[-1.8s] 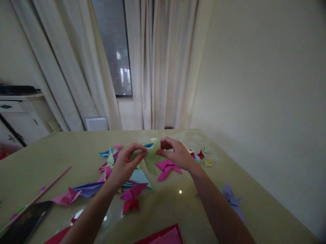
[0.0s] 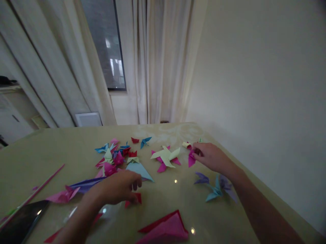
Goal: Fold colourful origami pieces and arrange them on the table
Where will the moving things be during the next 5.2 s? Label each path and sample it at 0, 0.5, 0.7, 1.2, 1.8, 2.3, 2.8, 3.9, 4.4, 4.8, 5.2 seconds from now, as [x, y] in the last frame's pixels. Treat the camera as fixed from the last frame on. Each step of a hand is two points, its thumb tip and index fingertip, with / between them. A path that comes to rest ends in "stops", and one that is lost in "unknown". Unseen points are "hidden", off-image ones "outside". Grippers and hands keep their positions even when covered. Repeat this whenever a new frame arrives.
small magenta origami piece: [192, 158] [201, 165] stops
small red origami piece: [134, 200] [153, 180] [158, 161] [168, 148] [180, 147] stops
magenta origami lily: [118, 159] [118, 159] [118, 159] [122, 154] [126, 148] [163, 169] [181, 166] hidden hidden hidden hidden
magenta origami lily: [108, 169] [108, 169] [108, 169] [108, 169] [108, 169] [108, 169] [111, 170] [166, 168] [181, 177] [178, 175] [178, 175]
light green origami lily: [108, 155] [108, 155] [108, 155] [108, 155] [108, 155] [108, 155] [108, 155] [108, 155] [107, 164] [135, 158] [156, 172]
left hand: [134, 197]/[140, 188] [154, 181]/[156, 177] [158, 161]/[155, 159] [130, 153]/[129, 154] [128, 151]/[129, 153] [160, 169]/[163, 170] [114, 167]/[114, 168] [141, 158]/[143, 158] [105, 159]/[107, 162] [128, 156]/[129, 156] [158, 169]/[160, 172]
right hand: [192, 154]/[192, 157] [186, 154]/[186, 154] [155, 164]/[157, 160] [171, 149]/[170, 151] [171, 144]/[171, 143] [164, 168]/[162, 167] [186, 164]/[186, 167] [172, 171]/[173, 174] [184, 176]/[185, 174] [164, 169]/[163, 159] [159, 185]/[160, 175]

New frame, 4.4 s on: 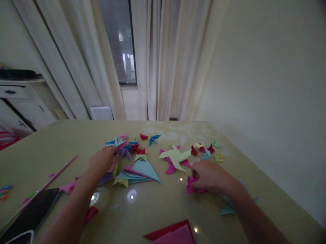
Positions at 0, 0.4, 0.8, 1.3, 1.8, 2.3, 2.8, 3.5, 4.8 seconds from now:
light green origami lily: [116, 160] [143, 160] [168, 184] [200, 172] [226, 218] stops
purple origami lily: [125, 151] [125, 151] [125, 151] [125, 151] [135, 147] [178, 178] [230, 192] stops
pink paper airplane: [110, 166] [110, 166] [110, 166] [110, 166] [110, 166] [110, 166] [119, 148] [175, 158] [176, 165]
left hand: [114, 154]/[116, 157] [136, 155]/[137, 155] [168, 173]/[170, 177] [129, 153]/[132, 153] [129, 147]/[129, 148] [166, 174]/[168, 174] [111, 158]/[113, 158] [159, 163]/[156, 170] [164, 166]/[171, 166]
right hand: [195, 182]/[197, 179] [175, 175]/[174, 163] [169, 192]/[170, 181] [196, 164]/[196, 166] [207, 158]/[208, 157] [182, 178]/[181, 179] [214, 158]/[212, 161] [176, 157]/[173, 151] [170, 172]/[161, 169]

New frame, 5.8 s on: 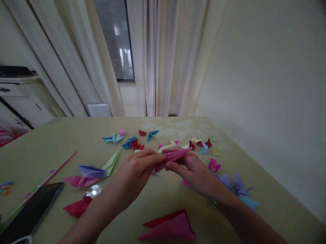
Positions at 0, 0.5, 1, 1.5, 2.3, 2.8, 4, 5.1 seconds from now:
pink paper airplane: [173, 157] [176, 158] [173, 184] [179, 191] [157, 199] hidden hidden hidden
stack of red and pink paper airplanes: [171, 227] [171, 227] [171, 227] [174, 228] [159, 204] [156, 201] [127, 184] hidden
light blue paper airplane: [145, 164] [145, 164] [145, 164] [145, 164] [145, 164] [145, 164] [161, 199] hidden
left hand: [159, 162]/[170, 159] [161, 162]/[171, 153] [161, 175]/[164, 168] outside/[163, 218] [156, 211]/[157, 193] [146, 202]/[143, 207] [141, 186]/[154, 184] unknown
right hand: [165, 163]/[160, 158] [168, 162]/[163, 159] [167, 182]/[164, 186] [168, 182]/[167, 180] [164, 196]/[161, 202] [156, 172]/[150, 170] [163, 184]/[160, 188] [166, 175]/[159, 167]

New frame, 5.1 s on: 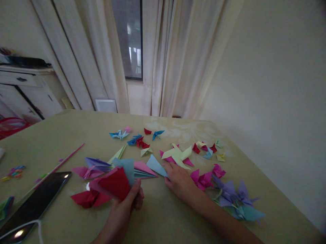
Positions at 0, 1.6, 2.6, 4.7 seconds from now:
stack of red and pink paper airplanes: hidden [131, 224] [125, 203] [147, 226]
light blue paper airplane: [157, 166] [151, 174] [157, 171] [155, 223]
right hand: [169, 176]/[163, 167] [148, 185]/[147, 177] [158, 170]/[156, 172] [155, 178]/[152, 178]

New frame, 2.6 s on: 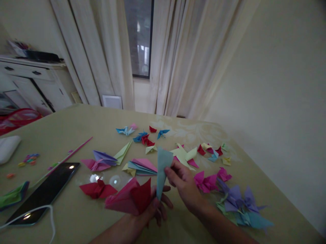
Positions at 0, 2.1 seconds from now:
stack of red and pink paper airplanes: [130, 197] [151, 222]
light blue paper airplane: [162, 169] [159, 220]
left hand: [158, 193]/[167, 202] [167, 218]/[155, 226]
right hand: [164, 169]/[162, 170] [158, 176]/[156, 176]

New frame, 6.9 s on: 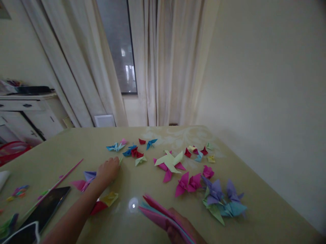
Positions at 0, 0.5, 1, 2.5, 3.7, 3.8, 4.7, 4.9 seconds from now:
stack of red and pink paper airplanes: [165, 217] [172, 210] [176, 197] [173, 206] [177, 213] [173, 206] stops
light green paper airplane: [120, 161] [136, 174] [137, 195] [165, 212] [168, 194] [170, 198] [174, 216] [174, 221]
left hand: [121, 167]/[119, 165] [138, 177]/[138, 171] [140, 187]/[145, 181] [147, 197]/[152, 185] [141, 201]/[145, 196] [143, 203]/[147, 199] [149, 204]/[153, 201] [150, 204]/[153, 190]

